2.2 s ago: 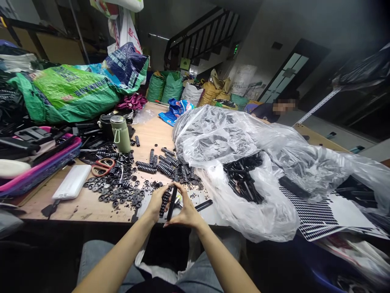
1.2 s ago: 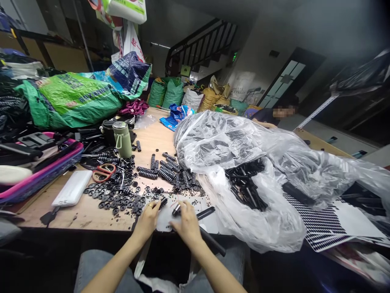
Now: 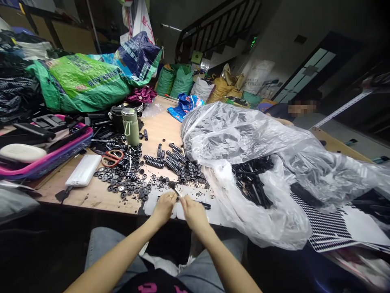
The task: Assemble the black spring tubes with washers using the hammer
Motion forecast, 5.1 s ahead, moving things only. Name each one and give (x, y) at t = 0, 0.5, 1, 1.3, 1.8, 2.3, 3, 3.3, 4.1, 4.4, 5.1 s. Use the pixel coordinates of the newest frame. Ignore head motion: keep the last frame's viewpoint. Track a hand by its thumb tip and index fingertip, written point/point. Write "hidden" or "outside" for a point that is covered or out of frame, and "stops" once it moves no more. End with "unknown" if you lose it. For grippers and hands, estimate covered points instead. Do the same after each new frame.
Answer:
small hammer with black handle: (178, 194) (205, 199) (210, 201) (210, 201) (210, 201) (210, 201) (210, 201) (210, 201) (206, 204) (197, 213) (200, 207)
long black plastic housing: (204, 206) (204, 206) (199, 203) (196, 206) (186, 213) (186, 207) (176, 205) (179, 203) (176, 202) (169, 204) hidden
black spring tube with washers: (155, 164) (155, 164) (155, 164) (155, 164) (150, 165) (165, 171) (173, 206) (178, 203) (175, 202) (168, 204) hidden
left hand: (173, 206)/(179, 198) (194, 203)/(195, 207) (186, 209)/(193, 206) (168, 179)/(171, 174) (157, 171)/(158, 168) (167, 170)/(169, 165) (178, 190)/(183, 191) (177, 205)/(181, 194) (171, 207)/(180, 199) (182, 215)/(184, 200) (154, 157)/(152, 155)
right hand: (180, 200)/(182, 205) (205, 193)/(205, 193) (212, 199)/(184, 198) (187, 212)/(188, 191) (177, 229)/(186, 197) (176, 228)/(191, 190) (169, 223)/(180, 187) (176, 213)/(183, 191) (206, 218)/(203, 220) (196, 227)/(193, 227) (204, 211)/(207, 213)

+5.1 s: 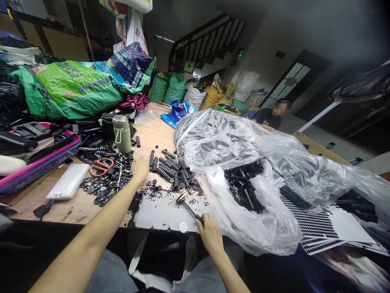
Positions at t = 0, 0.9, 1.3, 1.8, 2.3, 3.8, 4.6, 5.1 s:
small hammer with black handle: (193, 213) (199, 220) stops
black spring tube with washers: (142, 164) (164, 190) (167, 195) (168, 193) (167, 199) (170, 209) (160, 209) (154, 207)
long black plastic housing: hidden hidden (233, 172) (178, 199) (181, 196) (181, 209) (171, 219) (179, 223)
left hand: (146, 163)/(145, 161) (170, 192)/(169, 188) (177, 196)/(175, 195) (179, 193)/(175, 197) (171, 200)/(170, 195) (174, 214)/(172, 216) (156, 212)/(159, 206) (152, 191)/(156, 189)
right hand: (198, 217)/(201, 219) (230, 185)/(231, 187) (231, 176)/(230, 177) (195, 194)/(184, 201) (182, 201)/(185, 196) (180, 223)/(169, 216) (167, 230)/(177, 205) (178, 239)/(183, 207)

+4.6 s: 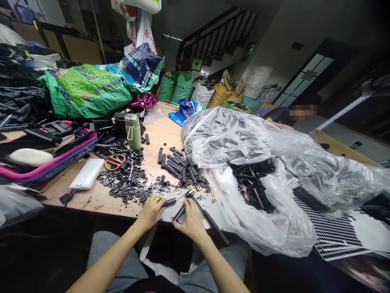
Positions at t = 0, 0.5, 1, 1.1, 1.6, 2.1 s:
long black plastic housing: (179, 213) (186, 218) (175, 209) (174, 208) (175, 208) (178, 204)
left hand: (165, 206)/(168, 200) (162, 185)/(165, 184) (172, 189)/(177, 189) (174, 190)/(178, 193) (178, 191)/(180, 196) (179, 198)/(181, 194)
right hand: (175, 224)/(184, 200) (185, 233)/(191, 203) (175, 228)/(181, 190) (174, 228)/(179, 190) (170, 228)/(180, 189) (173, 219)/(181, 192)

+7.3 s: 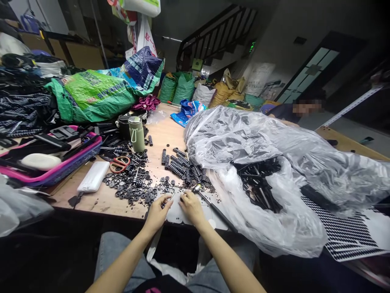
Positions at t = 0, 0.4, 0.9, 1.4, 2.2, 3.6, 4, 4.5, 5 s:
black spring tube with washers: (166, 202) (167, 208) (165, 209) (163, 209) (159, 206) (157, 204) (155, 205) (149, 201) (154, 199)
small black washer: hidden hidden hidden hidden hidden hidden hidden (166, 180) (161, 190)
left hand: (171, 201)/(172, 197) (172, 208)/(174, 202) (170, 209)/(173, 204) (169, 208)/(172, 203) (166, 203)/(166, 199) (163, 202)/(164, 197) (161, 204)/(163, 199) (156, 199)/(154, 190) (159, 198)/(159, 191)
right hand: (181, 202)/(180, 198) (180, 194)/(177, 197) (176, 197)/(174, 200) (176, 195)/(174, 199) (172, 185)/(170, 181) (165, 197)/(161, 192) (164, 201)/(157, 197) (167, 184)/(166, 180) (161, 193)/(161, 189)

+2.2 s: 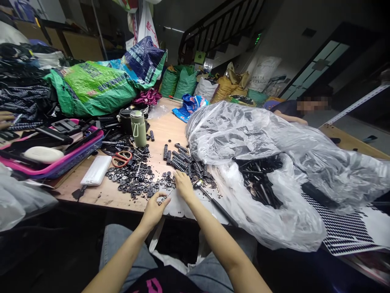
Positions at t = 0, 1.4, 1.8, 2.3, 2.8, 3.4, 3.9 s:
black spring tube with washers: (162, 200) (160, 198) (158, 199) (153, 196) (157, 194) (154, 192) (161, 193)
small black washer: hidden hidden hidden (169, 175) (164, 185) hidden hidden
small black washer: hidden hidden hidden hidden (164, 175) (165, 174) (165, 187)
left hand: (169, 198)/(169, 194) (166, 197)/(167, 191) (164, 198)/(166, 194) (159, 193)/(157, 185) (162, 192)/(162, 186) (160, 190)/(160, 185) (166, 193)/(166, 184)
right hand: (175, 180)/(172, 176) (168, 191)/(164, 187) (167, 196)/(160, 192) (169, 179)/(168, 175) (164, 188)/(163, 184) (167, 176)/(166, 173) (168, 185)/(167, 185)

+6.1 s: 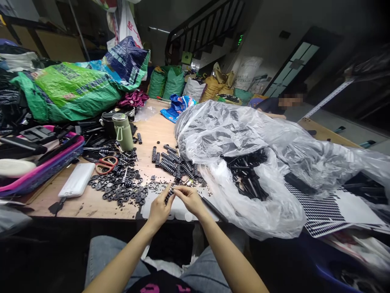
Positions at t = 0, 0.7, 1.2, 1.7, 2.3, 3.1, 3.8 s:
black spring tube with washers: (169, 195) (162, 195) (171, 190) (168, 204) (170, 205) (167, 208) (178, 202)
long black plastic housing: hidden hidden (180, 191) (172, 204) (172, 204) (170, 207) (179, 202)
left hand: (173, 196)/(173, 185) (168, 195)/(166, 187) (182, 190)/(177, 191) (171, 188)/(175, 187) (174, 189)/(176, 185) (173, 193)/(175, 196) (170, 207)/(178, 198)
right hand: (174, 192)/(171, 189) (245, 170)/(241, 169) (180, 208)/(182, 188) (168, 226)/(176, 184) (168, 225)/(177, 186) (167, 225)/(171, 191) (180, 212)/(183, 192)

